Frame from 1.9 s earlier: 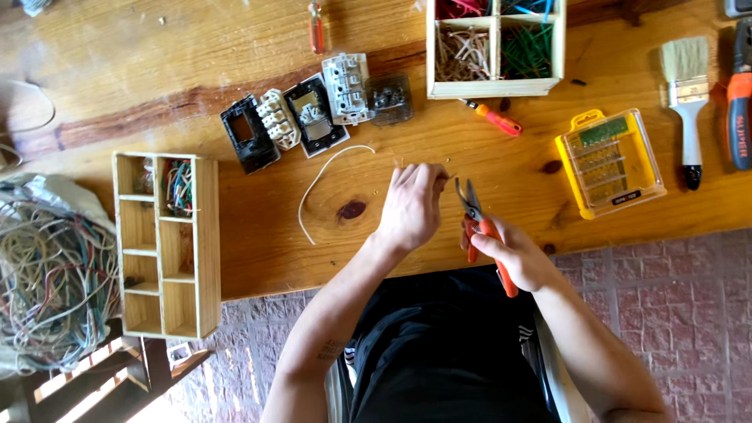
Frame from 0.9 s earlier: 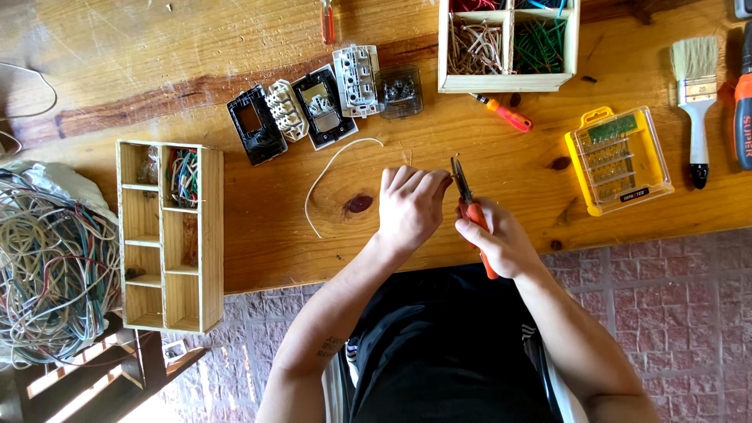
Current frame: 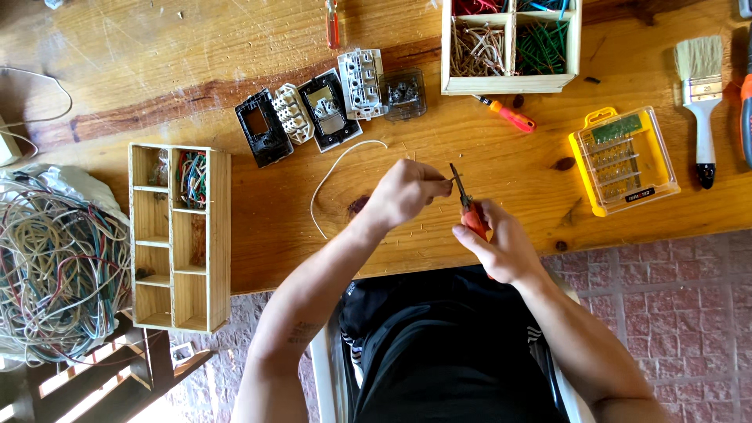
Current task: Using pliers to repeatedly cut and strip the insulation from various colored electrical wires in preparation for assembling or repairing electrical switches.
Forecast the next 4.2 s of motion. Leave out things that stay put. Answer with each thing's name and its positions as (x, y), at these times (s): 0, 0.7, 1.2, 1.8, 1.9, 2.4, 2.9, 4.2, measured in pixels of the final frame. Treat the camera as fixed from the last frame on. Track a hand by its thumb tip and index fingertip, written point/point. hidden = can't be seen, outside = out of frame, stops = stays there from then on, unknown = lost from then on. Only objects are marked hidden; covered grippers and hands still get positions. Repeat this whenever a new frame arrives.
short thin wire piece: (450, 180) (453, 178) (451, 178) (436, 161) (438, 167) (450, 182) (452, 179) (444, 173)
left hand: (449, 184)/(450, 192) (451, 177)/(447, 186) (452, 182)/(453, 184) (434, 167)/(430, 157) (435, 171)/(431, 166) (443, 181)/(444, 184) (444, 183)/(448, 183) (437, 172)/(437, 178)
right hand: (459, 227)/(467, 219) (463, 231)/(466, 223) (458, 233)/(469, 221) (457, 232)/(452, 229) (457, 231)/(451, 227) (456, 221)/(451, 227) (457, 216)/(449, 224) (443, 220)/(448, 213)

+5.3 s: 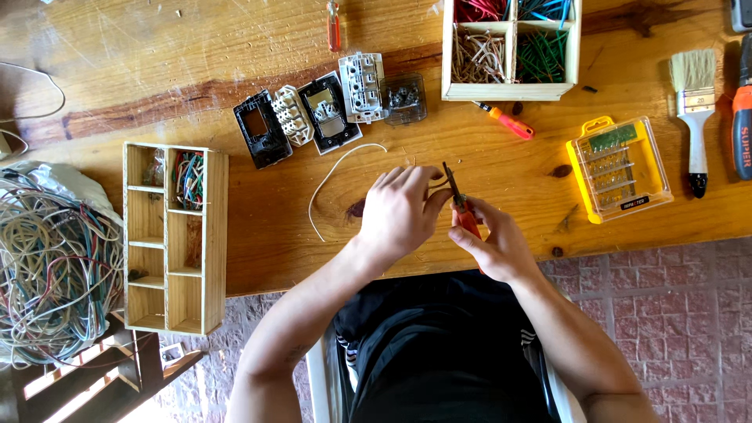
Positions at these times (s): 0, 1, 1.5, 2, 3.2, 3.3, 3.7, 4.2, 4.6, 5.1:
orange-handled cutting pliers: (464, 214) (464, 218) (469, 214) (465, 208) (436, 224) (436, 223) (434, 221) (433, 219) (429, 222) (436, 218)
short thin wire piece: (441, 182) (442, 178) (448, 178) (406, 166) (417, 195) (415, 194) (410, 191) (409, 190) (408, 186) (414, 186)
left hand: (444, 190)/(438, 175) (437, 179)/(442, 191) (444, 182)/(446, 186) (399, 170)/(407, 179) (408, 198)/(409, 202) (407, 199)/(408, 202) (403, 195)/(404, 200) (396, 196)/(400, 196) (403, 186)/(403, 198) (402, 187)/(402, 193)
right hand: (449, 228)/(453, 221) (449, 232)/(456, 212) (448, 228)/(465, 217) (447, 227)/(476, 193) (431, 230)/(417, 225) (435, 231)/(420, 225) (429, 229)/(418, 221) (425, 226)/(418, 222) (419, 234)/(422, 227) (425, 225)/(427, 221)

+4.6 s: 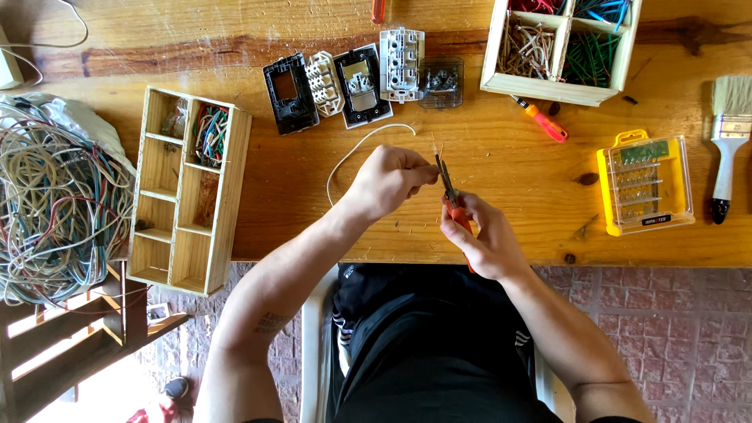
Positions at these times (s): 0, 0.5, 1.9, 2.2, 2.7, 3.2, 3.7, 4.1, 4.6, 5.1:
orange-handled cutting pliers: (456, 209) (463, 206) (492, 182) stops
short thin wire piece: (438, 170) (447, 171) (490, 177) (493, 192) (499, 208) (491, 209) (485, 205) (480, 199) (379, 121) (461, 168)
small white insulation scrap: hidden hidden hidden hidden hidden hidden hidden hidden (561, 162) (501, 140)
left hand: (433, 169)/(430, 182) (435, 170)/(433, 176) (484, 185)/(480, 185) (491, 195)/(484, 197) (496, 203)/(492, 211) (477, 206)/(478, 216) (476, 203)/(477, 212) (469, 198)/(472, 203) (375, 118)/(380, 123) (455, 166)/(454, 170)
right hand: (442, 220)/(444, 215) (449, 212)/(448, 209) (492, 183)/(485, 206) (494, 195)/(492, 203) (504, 210)/(506, 204) (500, 212)/(506, 207) (500, 208)/(499, 202) (487, 200)/(494, 196) (560, 160)/(565, 162) (503, 145)/(507, 133)

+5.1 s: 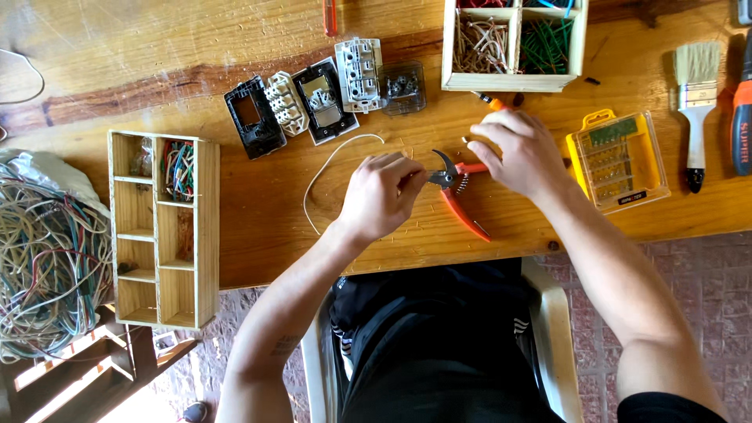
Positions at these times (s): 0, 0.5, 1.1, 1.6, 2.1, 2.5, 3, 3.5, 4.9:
orange-handled cutting pliers: (463, 181) (463, 181) (463, 181) (463, 181) (463, 181) (463, 181) (463, 181) (463, 181) (477, 205)
short thin wire piece: (428, 174) (454, 181) (463, 181) (463, 178) (465, 178) (419, 169) (379, 221) (373, 228) (375, 200)
left hand: (421, 174)/(421, 177) (448, 186)/(441, 187) (454, 180)/(444, 185) (456, 180)/(446, 184) (462, 180)/(446, 181) (407, 158)/(391, 191) (369, 215)/(358, 236) (372, 227)/(360, 233) (370, 211)/(363, 211)
right hand: (469, 144)/(472, 131) (454, 185)/(453, 194) (468, 180)/(468, 186) (483, 177)/(481, 184) (483, 172)/(480, 187) (468, 154)/(468, 149) (453, 140)/(458, 136) (170, 160)/(177, 157) (496, 223)/(465, 195)

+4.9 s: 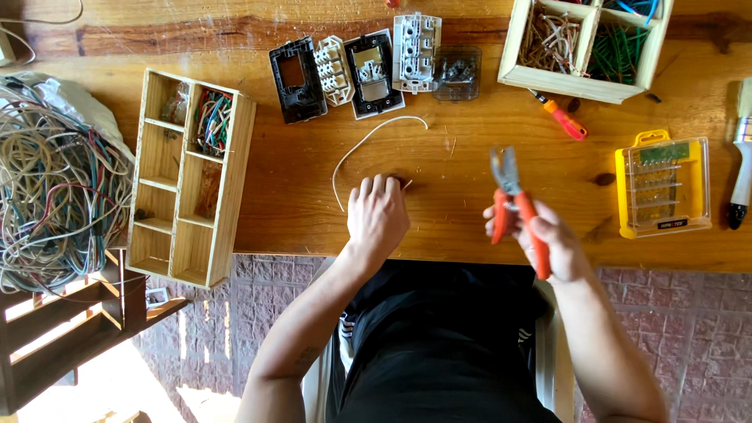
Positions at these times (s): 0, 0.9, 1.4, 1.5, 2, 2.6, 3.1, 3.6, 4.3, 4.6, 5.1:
orange-handled cutting pliers: (516, 206) (470, 230) (475, 224) (476, 223) (478, 218) (484, 215) (484, 214) (482, 214) (484, 210) (482, 207) (481, 203)
short thin wire piece: (407, 184) (446, 175) (456, 181) (457, 181) (466, 177) (472, 175) (473, 175) (475, 175) (477, 171) (473, 166) (470, 161)
left hand: (400, 195)/(392, 194) (440, 183)/(433, 183) (453, 186)/(450, 184) (453, 186)/(449, 182) (454, 179)/(457, 181) (466, 176)/(463, 176) (467, 175)/(464, 177) (467, 174)/(463, 176) (472, 172)/(466, 174) (466, 168)/(462, 171) (453, 167)/(455, 170)
right hand: (535, 226)/(502, 193) (472, 240)/(455, 224) (478, 236)/(463, 218) (480, 237)/(466, 217) (478, 237)/(471, 218) (483, 233)/(474, 212) (487, 230)/(475, 209) (483, 231)/(476, 209) (485, 228)/(477, 206) (480, 228)/(477, 202) (481, 225)/(478, 199)

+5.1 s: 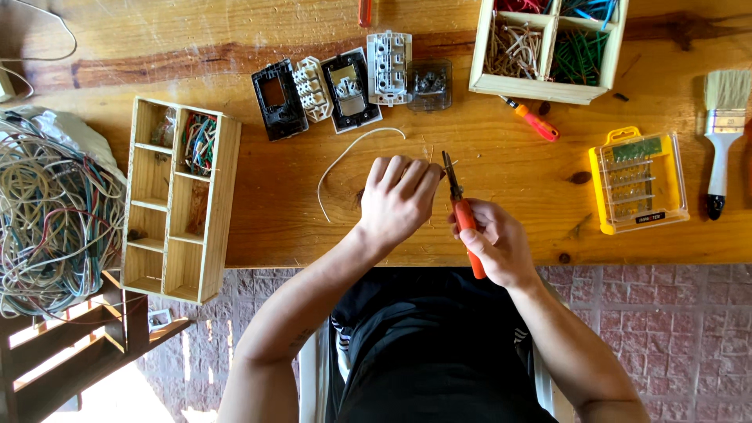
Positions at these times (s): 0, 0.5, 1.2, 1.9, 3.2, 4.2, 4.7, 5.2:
orange-handled cutting pliers: (462, 208) (461, 209) (456, 206) (458, 209) (437, 228) (437, 228) (437, 228) (432, 207)
short thin wire piece: (444, 168) (445, 165) (439, 162) (442, 156) (423, 154) (444, 195) (423, 188) (413, 178)
left hand: (428, 174)/(431, 177) (439, 165)/(433, 165) (429, 166)/(427, 169) (433, 154)/(436, 174) (415, 157)/(419, 161) (438, 200)/(432, 200) (417, 190)/(419, 194) (404, 183)/(405, 184)
right hand: (462, 229)/(459, 205) (462, 231)/(460, 205) (454, 231)/(458, 205) (459, 235)/(464, 205) (465, 194)/(466, 185) (448, 194)/(444, 193) (449, 185)/(449, 182) (418, 248)/(430, 202)

